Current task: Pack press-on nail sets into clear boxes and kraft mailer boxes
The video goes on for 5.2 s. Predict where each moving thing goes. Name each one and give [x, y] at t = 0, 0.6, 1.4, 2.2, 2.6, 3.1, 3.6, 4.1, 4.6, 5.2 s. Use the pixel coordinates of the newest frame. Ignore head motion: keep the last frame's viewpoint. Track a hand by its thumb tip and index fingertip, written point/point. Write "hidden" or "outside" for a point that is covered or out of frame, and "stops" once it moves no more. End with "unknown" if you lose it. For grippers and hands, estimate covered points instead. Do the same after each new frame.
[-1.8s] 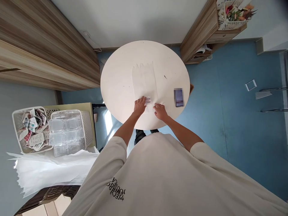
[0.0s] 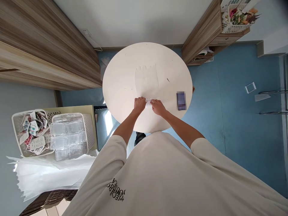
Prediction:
white foam wrapping sheet: [147, 85] [147, 85] [147, 85] [147, 92] [147, 92] [147, 93] [147, 98] stops
left hand: [145, 102]/[146, 102] [147, 107]/[149, 101] [145, 105]/[148, 101] [146, 109]/[146, 108] [145, 105]/[144, 103] [146, 111]/[147, 103] [146, 114]/[147, 108] [145, 109]/[145, 105] [146, 113]/[150, 105] [151, 109]/[153, 105]
right hand: [153, 106]/[150, 104] [154, 106]/[149, 104] [154, 104]/[150, 103] [152, 108]/[149, 106] [151, 104]/[149, 102] [152, 109]/[148, 103] [151, 113]/[149, 109] [152, 108]/[152, 106] [155, 106]/[158, 101] [156, 107]/[158, 106]

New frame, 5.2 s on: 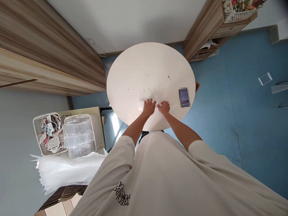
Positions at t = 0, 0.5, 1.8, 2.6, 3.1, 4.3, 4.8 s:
white foam wrapping sheet: [149, 98] [149, 96] [144, 100] [148, 95] [150, 95] [150, 96] [149, 104]
left hand: [154, 107]/[155, 103] [151, 106]/[152, 97] [141, 108]/[139, 105] [147, 107]/[148, 108] [151, 109]/[152, 108] [147, 110]/[152, 105] [148, 111]/[149, 107]
right hand: [159, 105]/[161, 104] [155, 106]/[155, 103] [149, 106]/[150, 103] [151, 105]/[150, 101] unknown

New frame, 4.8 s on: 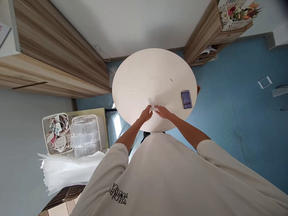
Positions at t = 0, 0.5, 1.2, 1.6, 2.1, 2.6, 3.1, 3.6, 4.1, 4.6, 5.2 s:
white foam wrapping sheet: [153, 106] [152, 103] [152, 103] [148, 103] [129, 97] [123, 95] stops
left hand: [151, 112]/[153, 108] [150, 107]/[148, 103] [152, 113]/[151, 106] [147, 112]/[147, 105] [128, 110]/[129, 102] [124, 110]/[124, 101] [126, 112]/[126, 103] [133, 126]/[129, 117] [119, 143]/[113, 135] [88, 148]/[81, 142] [83, 143]/[75, 139]
right hand: [155, 112]/[153, 110] [154, 106]/[154, 101] [154, 105]/[156, 103] [150, 105]/[152, 101] [132, 98]/[134, 95] [127, 96]/[128, 94] [135, 100]/[133, 99] [141, 113]/[139, 113] [127, 126]/[125, 127] [97, 137]/[96, 137] [85, 138]/[82, 138]

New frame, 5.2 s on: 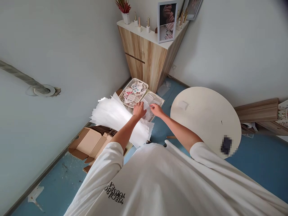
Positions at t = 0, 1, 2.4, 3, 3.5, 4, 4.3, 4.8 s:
clear hinged plastic box: [147, 106] [191, 122] [198, 128] [197, 127] [198, 128] [197, 128] [199, 129] [201, 127]
left hand: [146, 110]/[144, 104] [192, 126]/[193, 120] [201, 128]/[196, 125] [200, 129]/[194, 122] [194, 132]/[194, 125] [193, 131]/[194, 127] [194, 126]/[194, 123] [177, 109]/[178, 106]
right hand: [151, 108]/[149, 106] [195, 126]/[192, 122] [202, 131]/[198, 128] [203, 133]/[198, 128] [206, 128]/[202, 126] [205, 130]/[203, 125] [205, 128]/[202, 124] [188, 112]/[185, 110]

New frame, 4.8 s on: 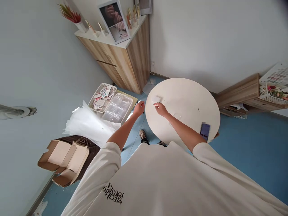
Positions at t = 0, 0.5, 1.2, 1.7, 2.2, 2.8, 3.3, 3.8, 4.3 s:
card of reddish press-on nails: hidden hidden hidden [108, 100] [130, 98] [166, 111] [175, 122] [174, 124] [172, 124]
left hand: [144, 105]/[145, 103] [112, 100]/[113, 98] [104, 104]/[103, 101] [111, 104]/[111, 99] [126, 98]/[127, 97] [165, 110]/[163, 110] [174, 121]/[173, 122] [168, 124]/[168, 122] [169, 124]/[169, 121]
right hand: [156, 107]/[153, 106] [126, 102]/[124, 102] [117, 102]/[115, 102] [123, 102]/[120, 102] [132, 99]/[130, 95] [169, 111]/[169, 112] [180, 122]/[178, 121] [177, 126]/[177, 124] [177, 126]/[177, 124]

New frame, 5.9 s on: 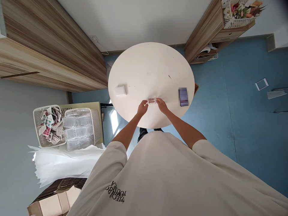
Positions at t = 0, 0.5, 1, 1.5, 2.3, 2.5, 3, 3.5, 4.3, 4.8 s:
white foam wrapping sheet: [68, 163] [68, 163] [68, 163] [68, 163] [68, 163] [68, 163] [68, 163] [63, 161] [64, 161] [62, 162]
left hand: [147, 105]/[148, 102] [147, 112]/[151, 108] [147, 112]/[151, 106] [140, 112]/[142, 105] [101, 133]/[102, 125] [84, 144]/[86, 135] [69, 164]/[69, 152] [76, 164]/[71, 153] [76, 165]/[72, 154] [72, 159]/[70, 151]
right hand: [157, 100]/[155, 99] [157, 109]/[152, 107] [157, 110]/[153, 108] [155, 105]/[150, 103] [112, 123]/[108, 124] [98, 134]/[95, 135] [81, 160]/[80, 159] [83, 158]/[83, 155] [81, 158]/[84, 155] [77, 147]/[79, 146]

